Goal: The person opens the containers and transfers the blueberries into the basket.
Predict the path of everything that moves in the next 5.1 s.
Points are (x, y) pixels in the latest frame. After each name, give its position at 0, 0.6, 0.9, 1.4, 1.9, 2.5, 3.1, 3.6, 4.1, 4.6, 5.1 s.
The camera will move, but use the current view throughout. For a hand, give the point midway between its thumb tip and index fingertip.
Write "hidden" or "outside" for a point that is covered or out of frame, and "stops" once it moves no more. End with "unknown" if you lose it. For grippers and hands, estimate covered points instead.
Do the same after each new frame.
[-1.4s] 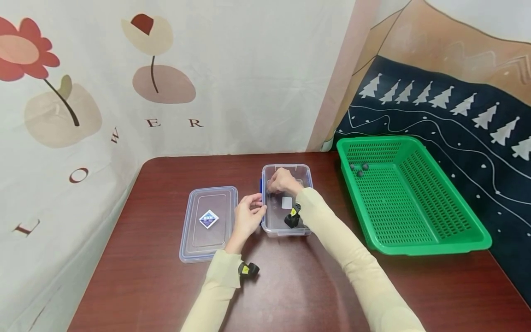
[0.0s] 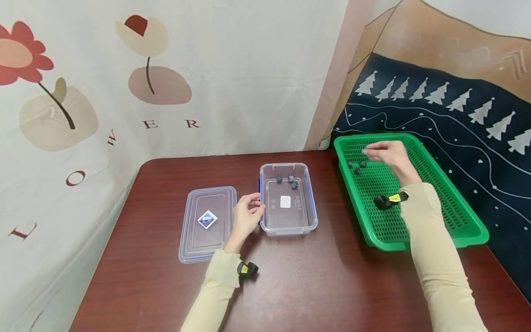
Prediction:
blueberry: (363, 152) (356, 175) stops
blueberry: (280, 180) (280, 180) (280, 180) (280, 180) (280, 180) (280, 180) (280, 180) (277, 181) (275, 182) (280, 167) (315, 152)
right hand: (358, 150) (371, 159) (361, 148) (318, 145) (284, 157) (272, 170) (270, 177) (268, 181) (268, 181) (275, 168) (310, 151)

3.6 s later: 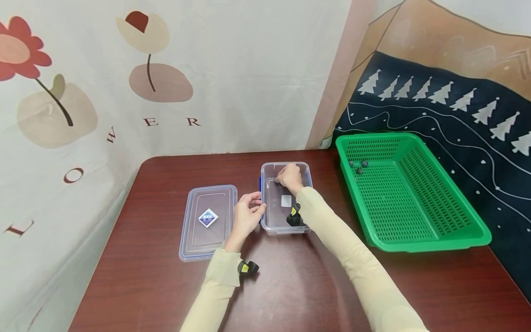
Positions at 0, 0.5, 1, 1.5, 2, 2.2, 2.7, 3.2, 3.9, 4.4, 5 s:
blueberry: (278, 181) (276, 182) (282, 166) (317, 151) (362, 155) (366, 162) (381, 171) (396, 181) stops
right hand: (269, 180) (269, 181) (276, 167) (312, 150) (356, 154) (364, 161) (360, 155) (312, 153) (284, 173) (282, 176) (284, 178)

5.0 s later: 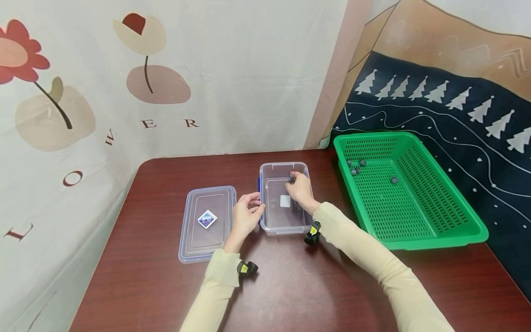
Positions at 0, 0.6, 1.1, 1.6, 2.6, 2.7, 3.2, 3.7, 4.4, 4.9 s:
blueberry: hidden (285, 187) (283, 187) (299, 162) (371, 158) (372, 161) (375, 170) (364, 181) stops
right hand: (282, 179) (279, 190) (276, 189) (294, 163) (364, 156) (365, 159) (368, 162) (346, 143) (294, 156) (280, 172)

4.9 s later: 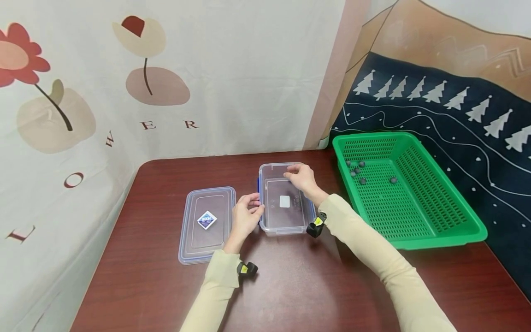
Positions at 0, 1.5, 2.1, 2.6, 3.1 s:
blueberry: hidden (289, 181) (282, 189) (281, 189) (292, 166)
right hand: (279, 172) (279, 179) (274, 192) (274, 192) (286, 167)

